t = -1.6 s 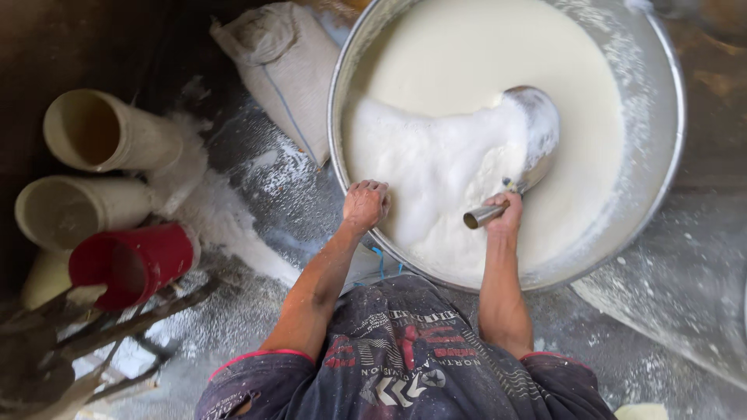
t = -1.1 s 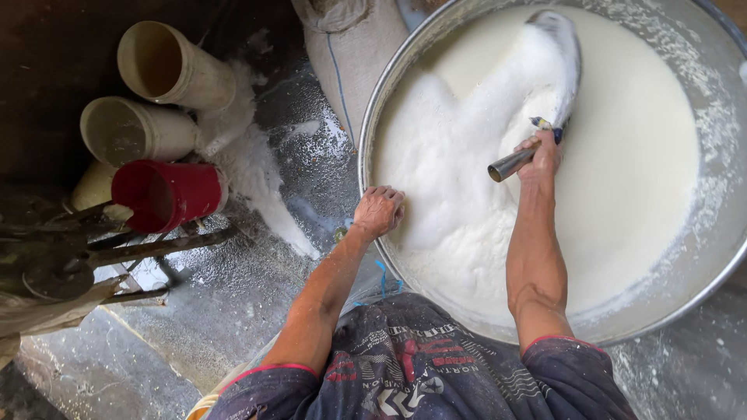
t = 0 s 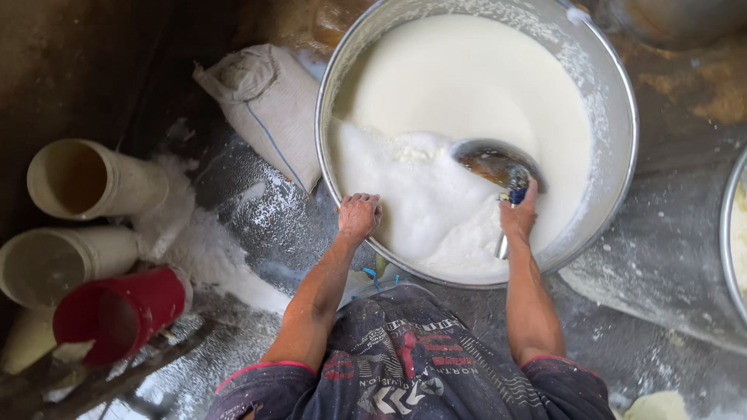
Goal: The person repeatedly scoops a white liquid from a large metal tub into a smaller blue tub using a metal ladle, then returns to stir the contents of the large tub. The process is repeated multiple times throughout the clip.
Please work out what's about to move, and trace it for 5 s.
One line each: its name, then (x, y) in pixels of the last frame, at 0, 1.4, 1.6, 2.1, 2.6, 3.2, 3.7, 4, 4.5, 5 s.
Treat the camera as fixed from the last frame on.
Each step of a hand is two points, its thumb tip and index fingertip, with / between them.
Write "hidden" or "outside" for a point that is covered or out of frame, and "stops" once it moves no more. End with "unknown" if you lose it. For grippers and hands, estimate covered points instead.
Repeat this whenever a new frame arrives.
large metal ladle: (500, 169) (453, 54) (430, 79) (476, 147) (537, 208) (502, 124) (441, 65) (421, 111) (463, 162) (477, 203)
left hand: (376, 208)/(377, 199) (387, 205)/(383, 194) (384, 205)/(379, 195) (382, 206)/(378, 198) (380, 211)/(380, 204) (385, 207)/(383, 198) (383, 212)/(379, 201) (383, 208)/(380, 198) (389, 208)/(389, 198) (399, 200)/(401, 186)
right hand: (506, 201)/(538, 176) (459, 87)/(465, 81) (440, 107)/(459, 86) (482, 169)/(506, 147) (530, 244)/(543, 237) (490, 164)/(492, 164) (446, 100)/(457, 90) (433, 135)/(450, 107) (462, 181)/(487, 159) (473, 224)/(500, 213)

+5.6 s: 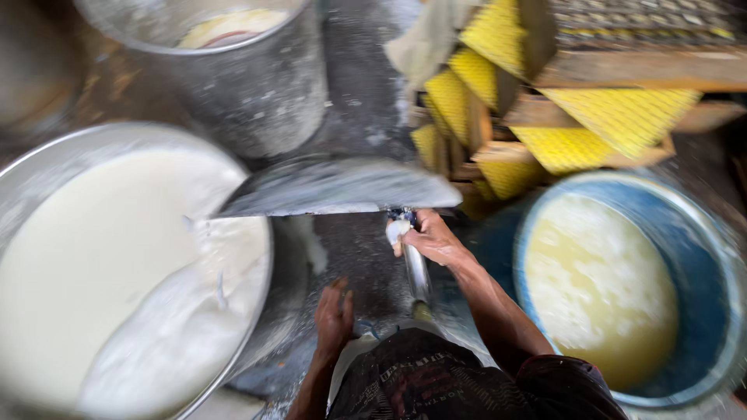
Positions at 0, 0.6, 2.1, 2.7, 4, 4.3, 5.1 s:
large metal ladle: (350, 190) (602, 204) (437, 263) (289, 263) (556, 216) (554, 183) (405, 245)
left hand: (349, 294)/(345, 281) (518, 249)/(525, 238) (267, 362)/(243, 357) (274, 361)/(269, 355) (491, 231)/(498, 217) (472, 202)/(475, 181) (245, 374)/(218, 371)
right hand: (395, 232)/(389, 224) (601, 241)/(616, 248) (483, 309)/(489, 318) (346, 277)/(346, 270) (540, 249)/(528, 249) (544, 233)/(540, 234) (442, 294)/(453, 303)

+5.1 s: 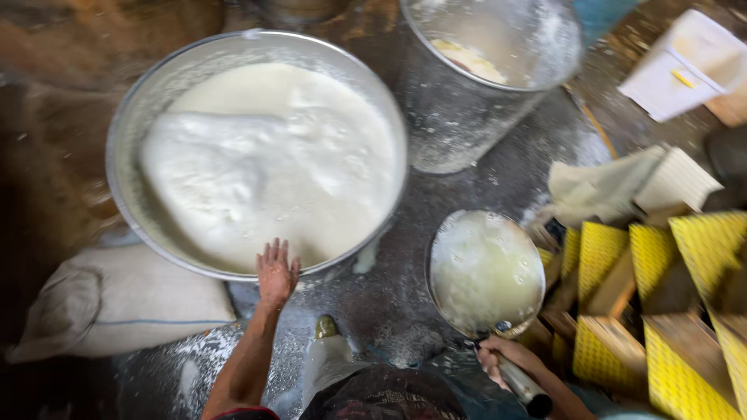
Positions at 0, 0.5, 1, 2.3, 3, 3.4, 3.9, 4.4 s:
large metal ladle: (487, 280) (387, 199) (555, 185) (629, 323) (454, 264) (366, 212) (372, 105) (295, 114)
left hand: (298, 259)/(285, 240) (302, 258)/(294, 236) (457, 249)/(469, 239) (516, 239)/(531, 220) (263, 256)/(250, 236) (262, 251)/(245, 240) (278, 247)/(263, 244) (288, 250)/(273, 251)
right hand: (483, 341)/(487, 355) (406, 251)/(409, 254) (515, 218)/(519, 214) (596, 373)/(599, 383) (453, 330)/(459, 340) (383, 261)/(386, 266) (399, 137)/(407, 126) (309, 131)/(313, 131)

